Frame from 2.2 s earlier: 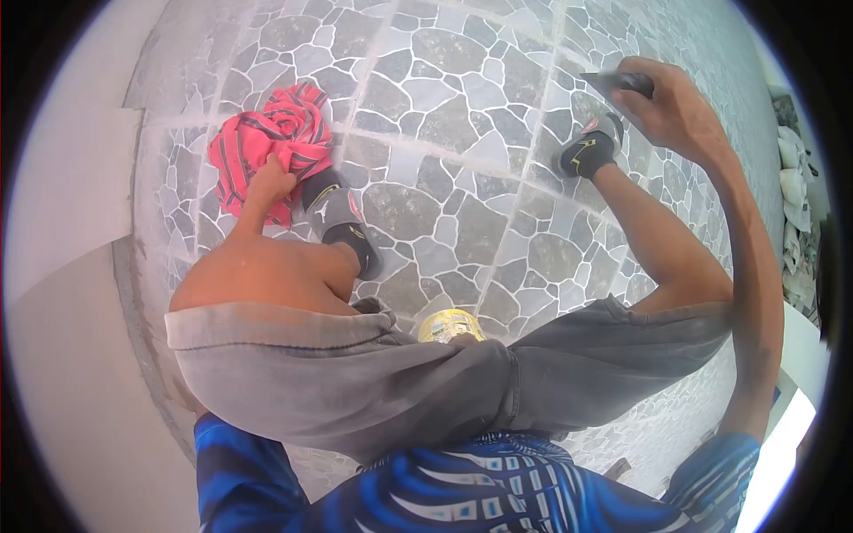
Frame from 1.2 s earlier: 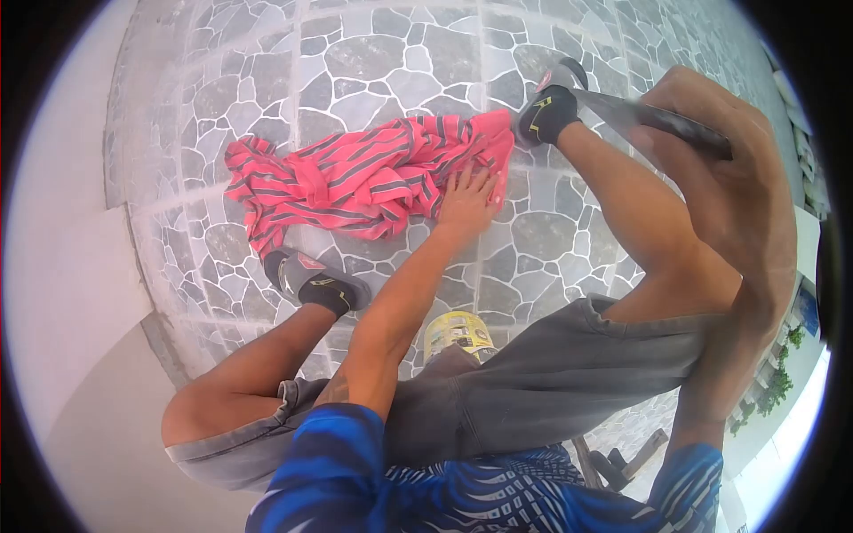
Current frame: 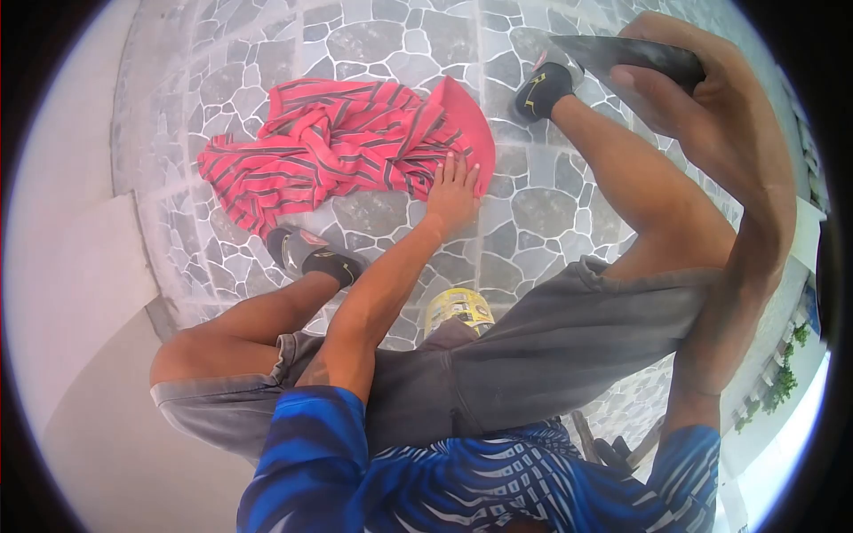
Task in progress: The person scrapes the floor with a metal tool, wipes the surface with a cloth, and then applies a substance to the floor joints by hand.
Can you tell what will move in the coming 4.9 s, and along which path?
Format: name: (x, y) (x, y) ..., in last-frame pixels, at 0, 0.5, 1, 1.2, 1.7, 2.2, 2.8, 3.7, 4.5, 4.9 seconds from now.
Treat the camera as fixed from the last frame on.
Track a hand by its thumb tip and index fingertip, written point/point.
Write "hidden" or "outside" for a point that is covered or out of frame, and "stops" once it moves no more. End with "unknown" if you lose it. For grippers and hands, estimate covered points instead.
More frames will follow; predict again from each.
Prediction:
red striped cloth: (344, 149) (256, 174) (270, 182) (261, 181) (194, 288) stops
dark metal scraper: (620, 61) (634, 64) (596, 52) (596, 58) (545, 103) (476, 159) (466, 158) (461, 156) (466, 152) (471, 156)
left hand: (468, 191)/(465, 158) (326, 174)/(302, 168) (339, 178)/(321, 165) (264, 167)/(259, 172) (155, 257)/(154, 257) (313, 325)/(314, 286) (341, 415)/(345, 381) (341, 392)/(340, 365) (338, 393)/(335, 359) (336, 393)/(337, 357)
right hand: (631, 81)/(628, 63) (650, 90)/(654, 78) (622, 75)/(619, 60) (622, 75)/(613, 59) (556, 123)/(543, 101) (487, 173)/(469, 161) (471, 176)/(463, 159) (467, 164)/(456, 148) (479, 165)/(459, 147) (480, 168)/(464, 152)

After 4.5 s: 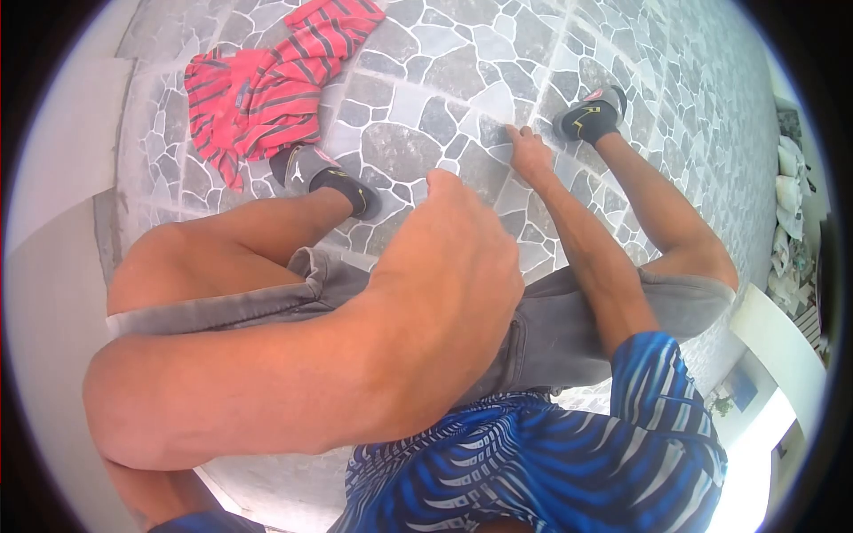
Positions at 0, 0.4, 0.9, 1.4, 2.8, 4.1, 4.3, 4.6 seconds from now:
dark metal scraper: (513, 135) (517, 139) (519, 138) (514, 132) (496, 127) (496, 132) stops
left hand: (445, 300)/(445, 257) (444, 299)/(453, 253) (454, 311)/(471, 257) (447, 291)/(454, 249) (445, 321)/(454, 272) (448, 312)/(457, 261) unknown
right hand: (520, 151)/(507, 128) (522, 153)/(512, 134) (526, 158)/(512, 136) (520, 147)/(505, 126) (504, 138)/(489, 117) (488, 136)/(484, 123) stops

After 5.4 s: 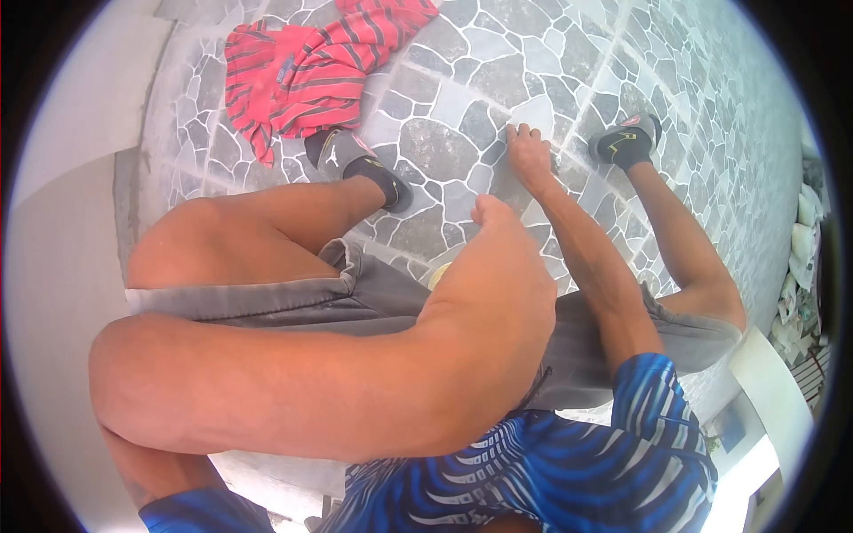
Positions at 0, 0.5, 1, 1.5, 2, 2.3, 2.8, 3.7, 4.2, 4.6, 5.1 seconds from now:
dark metal scraper: (525, 141) (523, 142) (520, 142) (524, 140) (524, 140) (525, 140) (505, 128) (499, 129) (500, 128) stops
right hand: (516, 147)/(512, 128) (512, 141)/(515, 134) (510, 146)/(512, 135) (514, 142)/(516, 134) (514, 144)/(516, 138) (515, 144)/(515, 134) (499, 130)/(498, 117) (491, 133)/(493, 122) (495, 131)/(494, 121) (497, 132)/(496, 118) (497, 129)/(492, 114)

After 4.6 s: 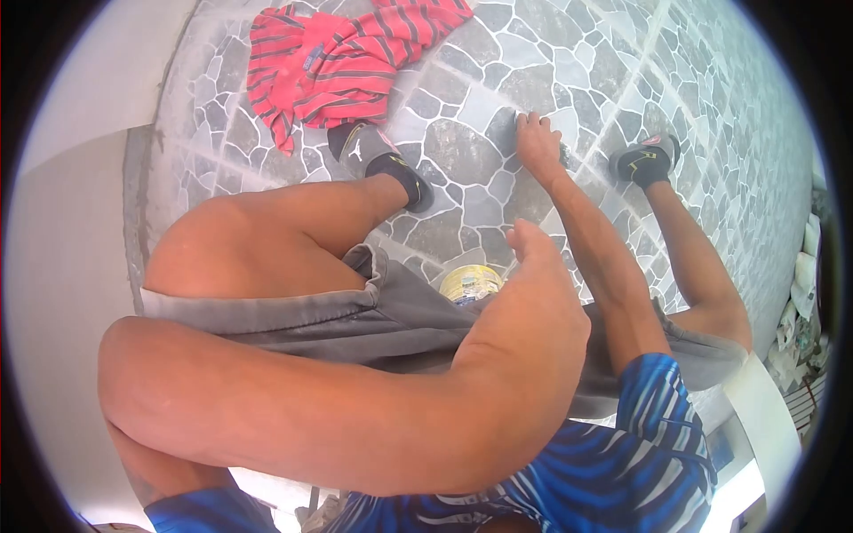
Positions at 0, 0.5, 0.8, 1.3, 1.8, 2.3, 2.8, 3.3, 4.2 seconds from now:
dark metal scraper: (529, 133) (530, 132) (520, 131) (519, 129) (511, 131) (509, 129) (509, 129) (513, 131) (486, 104)
right hand: (523, 141)/(523, 127) (523, 137)/(519, 122) (513, 134)/(512, 121) (510, 127)/(511, 119) (500, 134)/(504, 125) (499, 132)/(504, 125) (506, 133)/(508, 124) (510, 130)/(510, 119) (477, 110)/(476, 97)

